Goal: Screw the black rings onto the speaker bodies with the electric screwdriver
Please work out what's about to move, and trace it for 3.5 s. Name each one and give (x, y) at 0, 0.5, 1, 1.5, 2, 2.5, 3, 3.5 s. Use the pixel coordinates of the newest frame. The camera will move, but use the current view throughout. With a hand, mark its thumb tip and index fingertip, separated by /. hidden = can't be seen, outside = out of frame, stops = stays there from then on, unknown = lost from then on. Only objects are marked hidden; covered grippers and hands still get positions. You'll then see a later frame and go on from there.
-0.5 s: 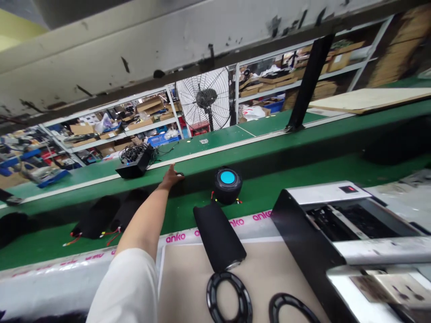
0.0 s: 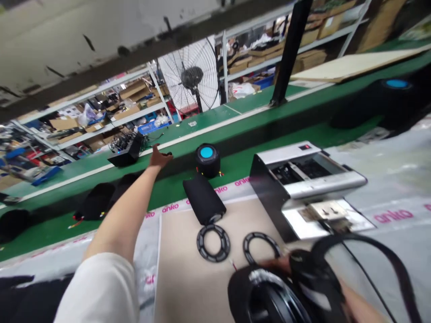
black cylindrical speaker body: hidden (272, 317) outside (273, 319) (272, 322) outside outside outside
blue-centered speaker diaphragm: (166, 155) (177, 244) outside outside (180, 311) outside outside outside
left hand: (171, 151)/(167, 149) (186, 254)/(164, 211) outside/(242, 312) outside/(186, 288) (183, 322)/(172, 281) outside/(220, 261) outside/(272, 287) outside

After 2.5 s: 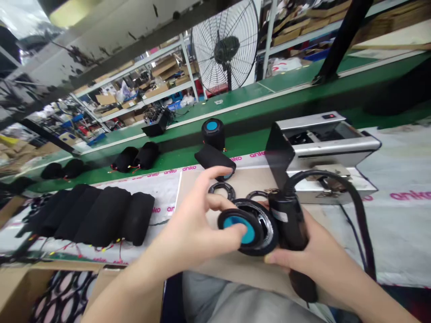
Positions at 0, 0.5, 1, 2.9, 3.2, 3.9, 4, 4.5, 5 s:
black electric screwdriver: (294, 242) (292, 243) (293, 242) (317, 219) (284, 218) (276, 202) (273, 203) (352, 192) hidden
black cylindrical speaker body: (253, 229) (254, 229) (253, 229) (249, 228) (243, 230) (242, 225) (241, 223) (241, 220) (302, 214)
blue-centered speaker diaphragm: (239, 229) (251, 225) (249, 223) (260, 222) (256, 221) (245, 219) (244, 217) (240, 216) (302, 209)
black plastic ring: (258, 198) (258, 198) (258, 198) (265, 223) (257, 228) (248, 221) (246, 220) (241, 219) (298, 214)
left hand: (237, 226)/(223, 173) (246, 227)/(256, 188) (248, 225)/(252, 212) (263, 267)/(249, 197) (249, 257)/(242, 193) (273, 254)/(231, 195) (271, 254)/(232, 195) (271, 245)/(231, 192) (333, 242)/(295, 181)
right hand: (256, 246)/(259, 200) (256, 248)/(257, 200) (259, 250)/(259, 201) (276, 242)/(269, 203) (273, 240)/(235, 198) (269, 252)/(231, 190) (261, 238)/(234, 190) (303, 186)/(298, 157) unknown

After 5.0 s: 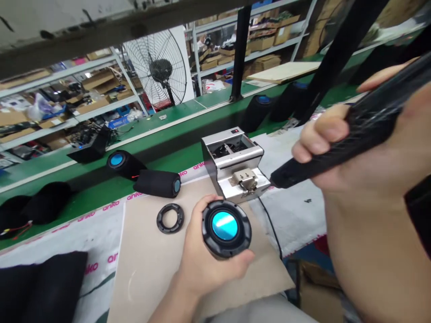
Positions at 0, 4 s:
black cylindrical speaker body: (226, 231) (231, 245)
left hand: (249, 251)/(217, 198) (254, 212)/(213, 182)

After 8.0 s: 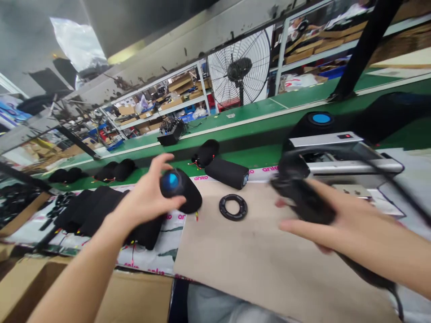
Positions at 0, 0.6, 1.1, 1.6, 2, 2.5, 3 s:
black electric screwdriver: (327, 224) (250, 216) (276, 217) (367, 260) (357, 241) (297, 243) (351, 244)
black cylindrical speaker body: (181, 191) (204, 235) (203, 236) (224, 234) (245, 234) (246, 241) (246, 240)
black plastic ring: (233, 206) (238, 207) (243, 208) (285, 235) (285, 235) (280, 236) (290, 221)
left hand: (182, 197)/(172, 157) (220, 278)/(193, 206) (214, 277)/(205, 210) (241, 262)/(220, 207) (267, 267)/(244, 204) (265, 273)/(241, 212) (269, 279)/(239, 205)
right hand: (267, 213)/(271, 183) (238, 218)/(216, 195) (250, 223)/(243, 193) (333, 261)/(319, 228) (328, 248)/(319, 216) (299, 252)/(274, 223) (290, 238)/(297, 203)

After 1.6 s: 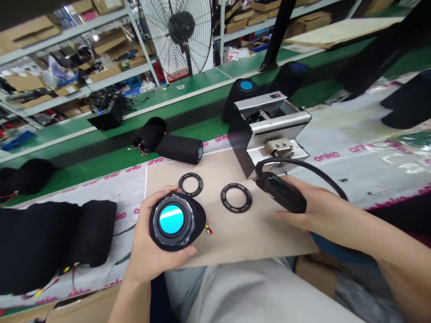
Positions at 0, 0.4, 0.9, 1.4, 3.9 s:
black electric screwdriver: (290, 197) (284, 185) (246, 200) (282, 190) hidden
black cylindrical speaker body: (178, 222) (200, 213) (202, 220) (202, 219) (205, 217)
black plastic ring: (236, 198) (236, 198) (233, 200) (239, 185) (205, 215)
left hand: (199, 244)/(170, 192) (224, 237)/(196, 181) (222, 244)/(193, 191) (226, 248)/(191, 184) (229, 232)/(197, 186)
right hand: (270, 207)/(260, 183) (267, 198)/(259, 173) (248, 207)/(228, 189) (240, 201)/(243, 166) unknown

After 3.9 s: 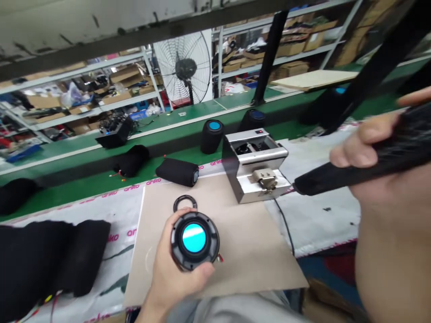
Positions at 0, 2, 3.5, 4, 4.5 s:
black cylindrical speaker body: (195, 242) (245, 219) (241, 217) (233, 222) (245, 220)
black plastic ring: (195, 240) (249, 216) (243, 215) (235, 224) (249, 218)
left hand: (217, 259)/(190, 211) (272, 244)/(236, 192) (262, 251)/(236, 195) (286, 259)/(251, 210) (274, 247)/(233, 192)

